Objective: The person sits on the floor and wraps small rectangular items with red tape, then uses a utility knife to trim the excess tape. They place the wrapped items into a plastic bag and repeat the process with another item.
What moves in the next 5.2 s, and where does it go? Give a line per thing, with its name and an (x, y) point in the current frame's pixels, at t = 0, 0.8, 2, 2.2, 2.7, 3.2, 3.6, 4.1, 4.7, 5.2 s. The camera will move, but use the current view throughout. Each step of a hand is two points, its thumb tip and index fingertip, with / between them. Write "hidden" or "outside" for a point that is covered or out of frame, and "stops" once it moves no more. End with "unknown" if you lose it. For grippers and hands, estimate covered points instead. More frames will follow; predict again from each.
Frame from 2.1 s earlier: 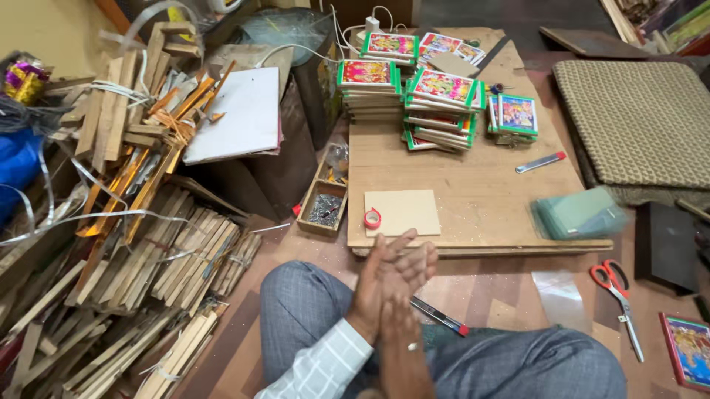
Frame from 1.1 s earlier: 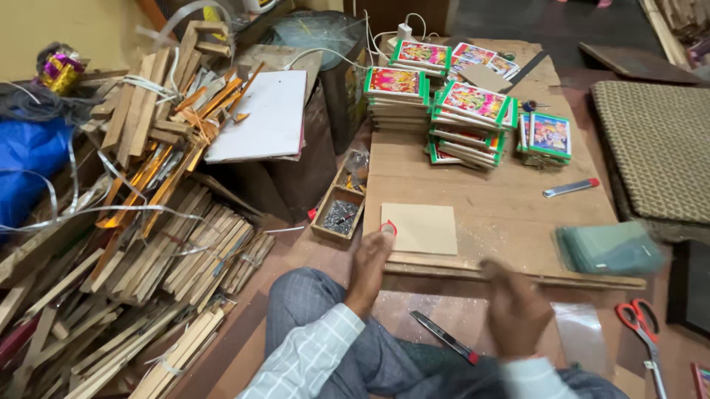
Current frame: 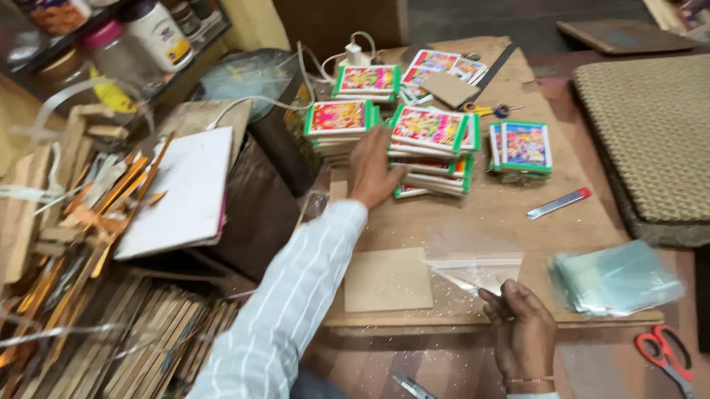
red tape roll: hidden hidden (338, 240) (338, 240) (338, 240) (338, 240) (338, 240) (338, 240) (338, 240) (381, 267)
green-edged deity picture board: (428, 127) (446, 121) (398, 284) (393, 285) (397, 288) (398, 288) (400, 297) (399, 300) (391, 304) (391, 304)
clear plastic sheet: (472, 260) (488, 276) (461, 280) (406, 290) (383, 295) (390, 292) (394, 301) stops
left hand: (406, 167)/(392, 128) (436, 153)/(453, 85) (392, 309)/(381, 246) (365, 319)/(336, 268) (373, 313)/(367, 288) (373, 310)/(372, 295) (377, 324)/(379, 309) (377, 322)/(379, 317) (351, 271)/(345, 252) (381, 278)/(379, 269)
right hand: (513, 285)/(504, 283) (525, 286)/(518, 281) (492, 279)/(490, 271) (449, 289)/(445, 279) (433, 311)/(440, 290) (434, 316)/(435, 308) (446, 317)/(444, 310) (446, 317)/(448, 309) (465, 313)/(479, 286) (442, 316)/(442, 298)

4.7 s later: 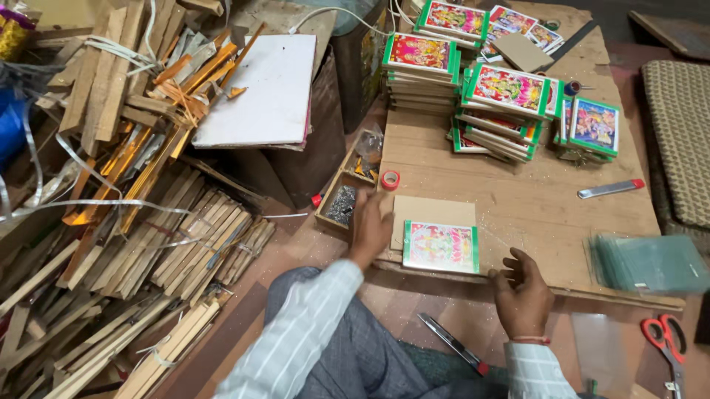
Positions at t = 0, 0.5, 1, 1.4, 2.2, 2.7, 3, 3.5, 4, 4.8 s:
red tape roll: (389, 180) (426, 215) (446, 284) (433, 290) (391, 271) (392, 282) stops
left hand: (390, 214)/(388, 195) (418, 227)/(416, 218) (434, 292)/(437, 283) (440, 303)/(427, 298) (408, 274)/(401, 265) (408, 282)/(402, 278) (410, 283)/(401, 278) (408, 283)/(402, 281) stops
right hand: (494, 273)/(512, 251) (478, 270)/(479, 255) (458, 288)/(456, 277) (450, 293)/(447, 292) (479, 285)/(478, 290) stops

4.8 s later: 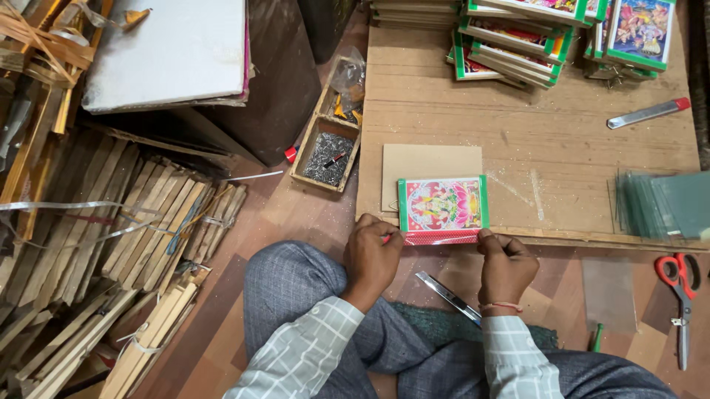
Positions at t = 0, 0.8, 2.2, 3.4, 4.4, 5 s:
red tape roll: (386, 238) hidden hidden (405, 252) (405, 252) (438, 267)
green-edged deity picture board: (443, 205) (444, 206) (443, 207) (448, 208) (450, 206) (475, 212)
left hand: (400, 233)/(397, 234) (401, 229)/(408, 207) (404, 219)/(416, 201) (429, 233)/(427, 192) (419, 230)/(423, 188) (455, 244)/(439, 210)
right hand: (485, 231)/(484, 239) (495, 231)/(492, 224) (487, 243)/(483, 224) (482, 226)/(484, 209) (492, 223)/(483, 210) (486, 233)/(484, 217)

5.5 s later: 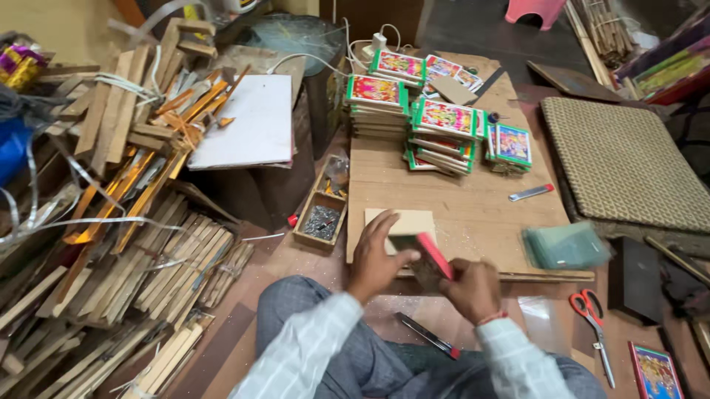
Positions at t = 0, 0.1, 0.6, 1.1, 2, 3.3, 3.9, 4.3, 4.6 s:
green-edged deity picture board: (422, 256) (418, 251) (406, 249) (399, 249) (409, 244) stops
left hand: (415, 257)/(396, 222) (413, 250)/(400, 229) (398, 235)/(398, 237) (390, 226)/(396, 235) (430, 254)/(441, 238) (433, 249)/(442, 243) (439, 247)/(438, 245) (383, 229)/(387, 226) (382, 230)/(387, 228)
right hand: (442, 280)/(445, 276) (440, 270)/(444, 267) (423, 255)/(422, 230) (412, 245)/(407, 235) (460, 252)/(453, 248) (457, 247)/(462, 247) (449, 242)/(463, 242) (449, 239)/(469, 236) (441, 243)/(440, 233)

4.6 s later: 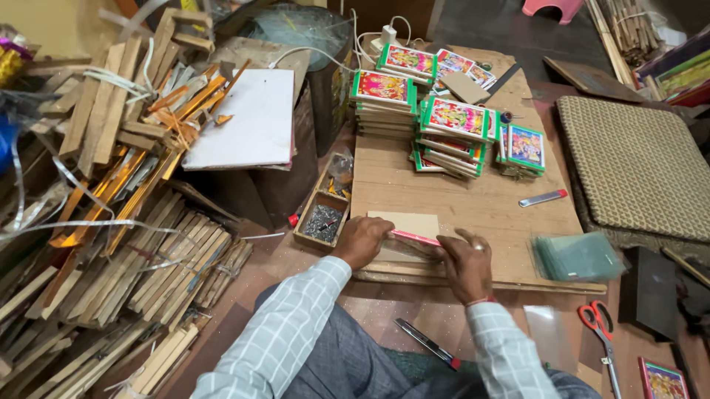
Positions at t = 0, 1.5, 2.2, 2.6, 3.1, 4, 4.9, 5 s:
red tape roll: hidden (424, 306) (419, 310) (384, 297) (384, 293) hidden hidden hidden
green-edged deity picture board: (413, 245) (415, 261) (414, 260) (415, 260) (420, 262) stops
left hand: (385, 232)/(391, 230) (413, 297)/(412, 288) (422, 332)/(418, 319) (395, 296)/(380, 296) (397, 297)/(391, 291) (397, 293)/(392, 291) (395, 296)/(393, 298) (396, 296)/(393, 299)
right hand: (446, 247)/(445, 237) (434, 281)/(430, 276) (432, 280)/(430, 276) (434, 281)/(434, 283) (445, 304)/(448, 287) (441, 300)/(444, 295) (443, 301)/(444, 290) (445, 298)/(445, 288)

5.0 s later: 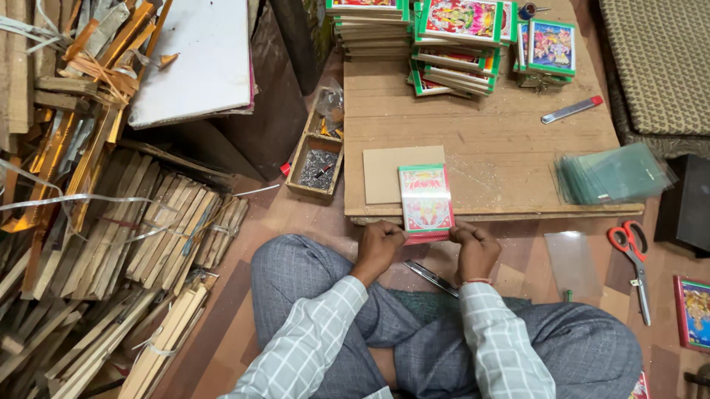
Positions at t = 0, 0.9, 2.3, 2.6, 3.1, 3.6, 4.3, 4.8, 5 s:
red tape roll: hidden (418, 251) hidden hidden hidden hidden hidden (460, 161) (458, 164)
green-edged deity picture board: (426, 201) (438, 197) (426, 167) (428, 168) (417, 169) stops
black utility knife with red end: (436, 280) (436, 280) (436, 280) (436, 280) (436, 280) (436, 280) (436, 280) (433, 266) (428, 267)
left hand: (405, 234)/(402, 237) (422, 236)/(422, 236) (428, 151)/(417, 151) (429, 153)/(418, 157) (406, 156)/(404, 155) (407, 144)/(402, 150) (409, 149)/(406, 156) (404, 149)/(403, 152) (404, 151)/(401, 155)
right hand: (458, 230)/(457, 221) (433, 228)/(437, 221) (438, 153)/(445, 155) (439, 155)/(445, 160) (435, 154)/(443, 161) (438, 157)/(437, 144) (444, 164)/(433, 151) (437, 270)/(442, 267) (431, 269)/(443, 269)

